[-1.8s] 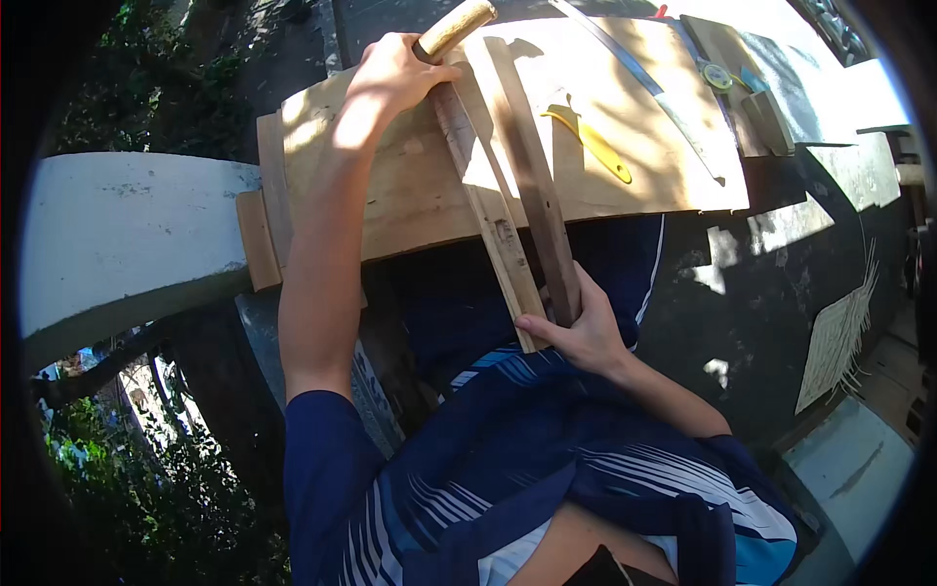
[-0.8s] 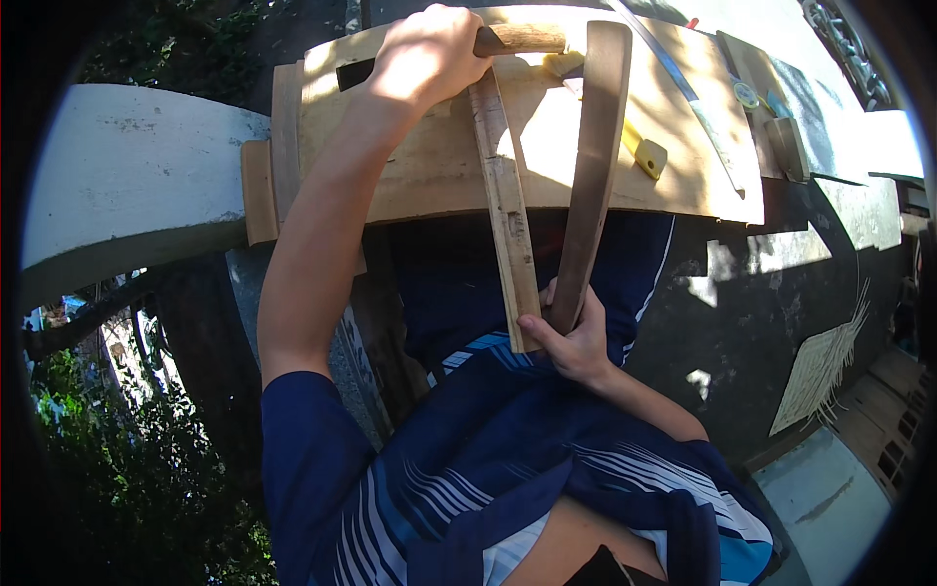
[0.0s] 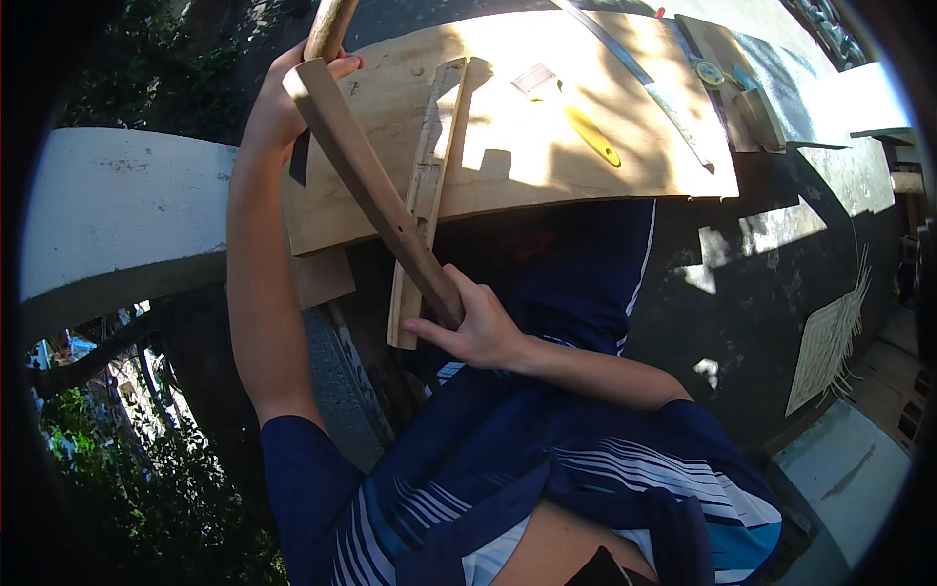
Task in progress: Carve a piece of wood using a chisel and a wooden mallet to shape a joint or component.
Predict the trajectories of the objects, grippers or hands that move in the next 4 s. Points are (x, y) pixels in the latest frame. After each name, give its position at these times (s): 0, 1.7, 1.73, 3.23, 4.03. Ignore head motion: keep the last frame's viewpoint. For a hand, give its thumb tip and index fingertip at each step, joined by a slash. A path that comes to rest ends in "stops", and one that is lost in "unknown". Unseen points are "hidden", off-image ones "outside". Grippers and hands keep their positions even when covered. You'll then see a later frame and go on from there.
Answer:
wooden-handled chisel: (319, 53) (430, 80) (453, 80) (461, 74) (455, 53)
dark wooden mallet stick: (375, 193) (667, 161) stops
pale grooved wood strip: (426, 190) (339, 186) (339, 186) (321, 191) (384, 152)
left hand: (358, 54)/(348, 53) (404, 5)/(431, 8) outside/(449, 14) (441, 141)/(432, 116) outside
right hand: (408, 326)/(428, 289) (467, 137)/(484, 96) (460, 129)/(474, 91) (449, 42)/(464, 33) (450, 78)/(473, 55)

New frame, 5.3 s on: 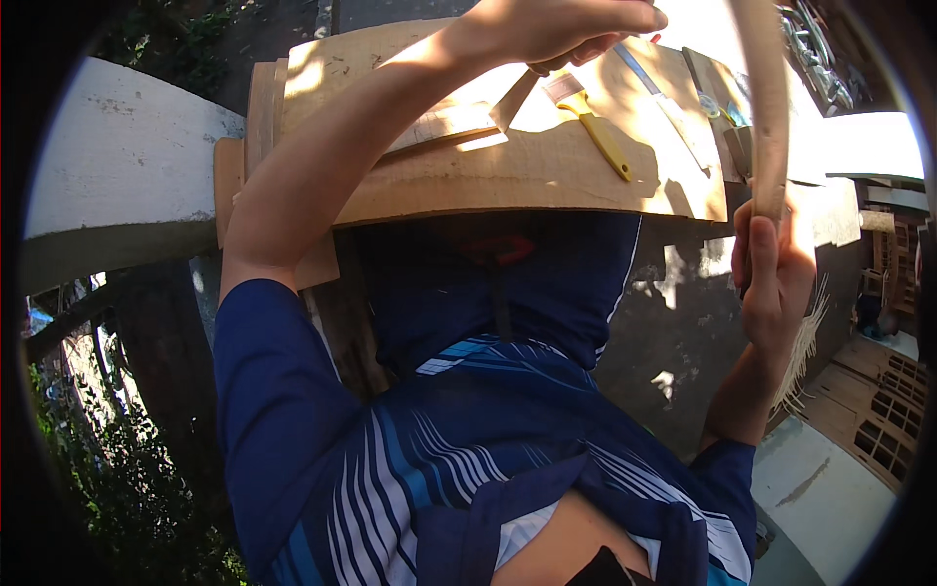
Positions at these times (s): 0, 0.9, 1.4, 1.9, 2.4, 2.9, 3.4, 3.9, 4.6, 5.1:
wooden-handled chisel: (539, 67) (552, 56) (550, 67) (527, 81) (481, 45) (476, 40) (322, 82) (619, 160) (599, 104) (579, 83)
dark wooden mallet stick: (769, 103) (830, 108) (784, 104) (727, 123) (706, 128) (693, 124) (672, 149) (669, 154) (664, 163) (664, 163)
left hand: (650, 15)/(627, 29) outside/(628, 22) (664, 15)/(657, 31) (623, 17)/(614, 40) outside outside outside (584, 43)/(555, 22) (485, 68)/(477, 53) outside
right hand: (768, 217)/(758, 184) (797, 156)/(774, 129) (777, 149)/(754, 136) (735, 175)/(712, 164) (717, 184)/(694, 171) (697, 185)/(680, 167) (662, 162)/(679, 151) (582, 131)/(588, 134) (634, 37)/(605, 54) (603, 34)/(580, 54)

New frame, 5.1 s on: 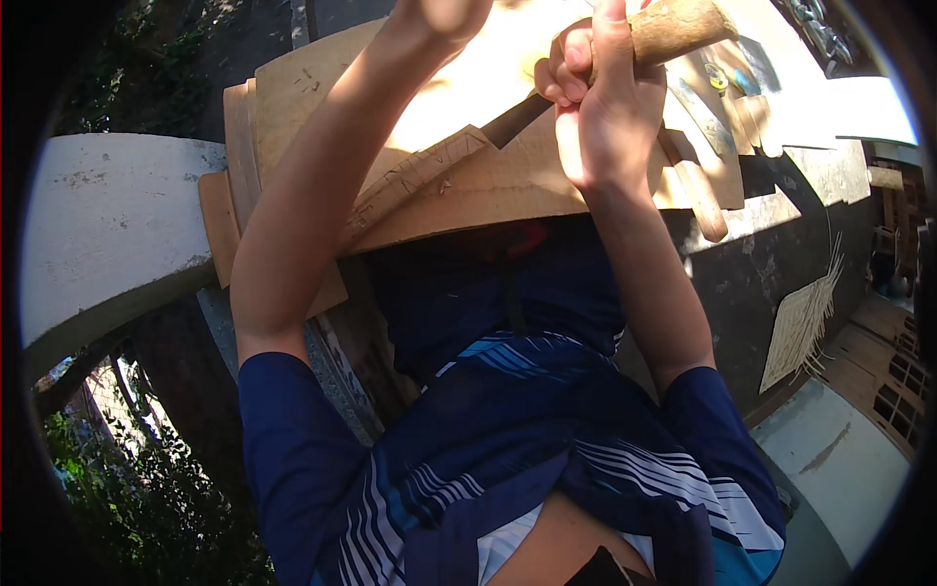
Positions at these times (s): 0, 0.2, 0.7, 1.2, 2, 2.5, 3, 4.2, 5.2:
wooden-handled chisel: (578, 76) (566, 72) (605, 17) (582, 3) (487, 78) (482, 103) (498, 90) (535, 64) (492, 110)
dark wooden mallet stick: (679, 158) (679, 158) (679, 158) (679, 158) (679, 158) (853, 110) (848, 111) (743, 115) (696, 146)
right hand: (602, 16)/(576, 41) outside/(553, 29) (475, 59)/(479, 64) (446, 99)/(469, 59) (692, 155)/(714, 128) (821, 201)/(791, 168) (859, 228)/(829, 184) (788, 168)/(742, 144) (730, 188)/(685, 170)

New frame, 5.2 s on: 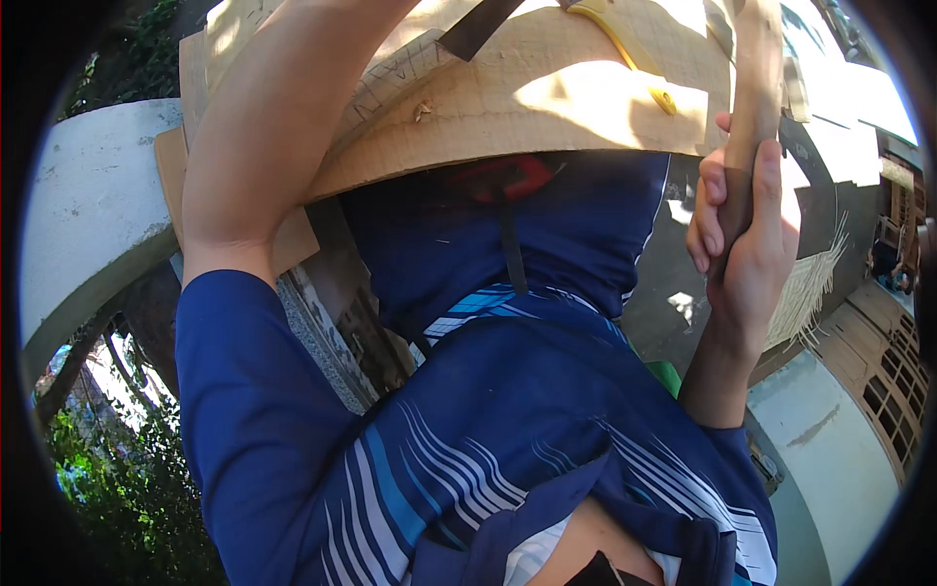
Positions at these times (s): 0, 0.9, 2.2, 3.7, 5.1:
wooden-handled chisel: (486, 18) (463, 33) (472, 35) (450, 41) (563, 55)
dark wooden mallet stick: (756, 88) (806, 84) (853, 176) (776, 149) (762, 165)
right hand: (782, 147)/(727, 115) (843, 125)/(798, 91) (829, 175)/(764, 164) (779, 218)/(717, 182) (717, 233)/(667, 199)

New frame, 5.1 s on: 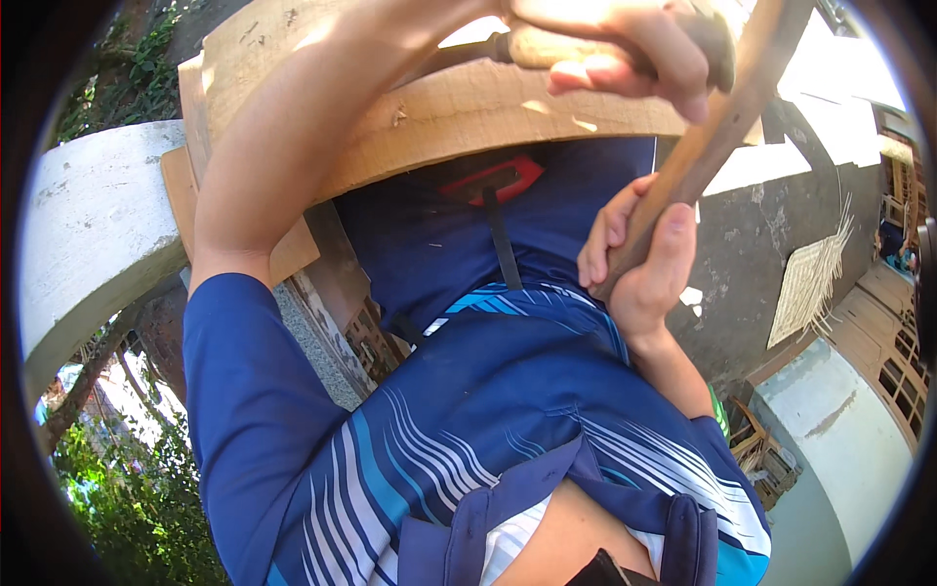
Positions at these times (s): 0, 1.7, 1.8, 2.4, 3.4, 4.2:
wooden-handled chisel: (509, 47) (232, 47) (232, 46) (296, 4) (229, 82) (234, 50)
dark wooden mallet stick: (725, 125) (675, 49) (674, 49) (754, 13) outside (483, 25)
right hand: (696, 206)/(645, 180) (676, 133)/(634, 128) (676, 134)/(634, 129) (770, 52)/(721, 23) unknown

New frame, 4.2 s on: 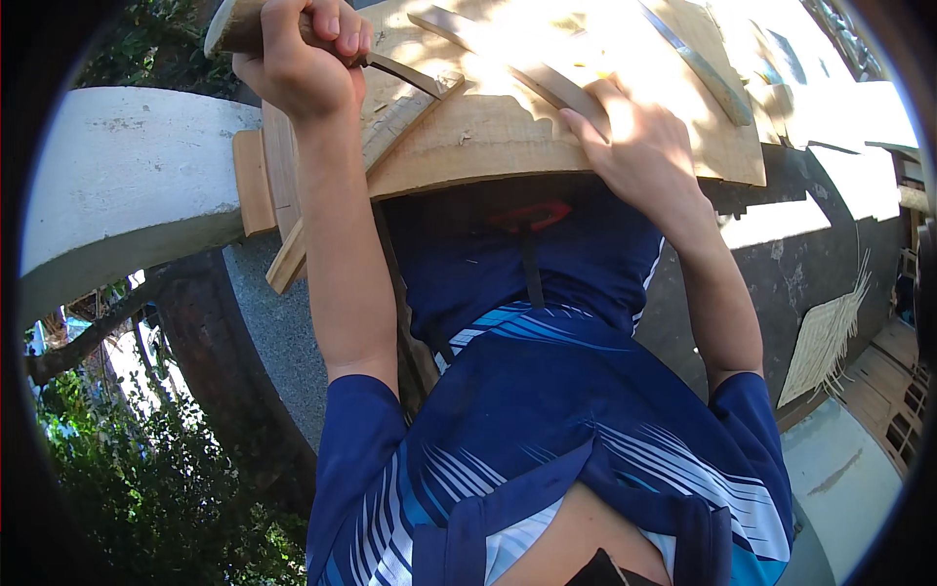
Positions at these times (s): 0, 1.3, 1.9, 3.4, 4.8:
wooden-handled chisel: (351, 54) (338, 78) (354, 78) (366, 145) (367, 147)
dark wooden mallet stick: (534, 73) outside (552, 36) (578, 106) (578, 106)
left hand: outside/(302, 18) (258, 47)/(273, 71) (264, 47)/(290, 70) (291, 88)/(304, 104) (293, 90)/(306, 105)
right hand: (574, 113)/(599, 101) (551, 7)/(560, 5) (606, 92)/(601, 98) (471, 57)/(471, 48) (471, 59)/(468, 54)

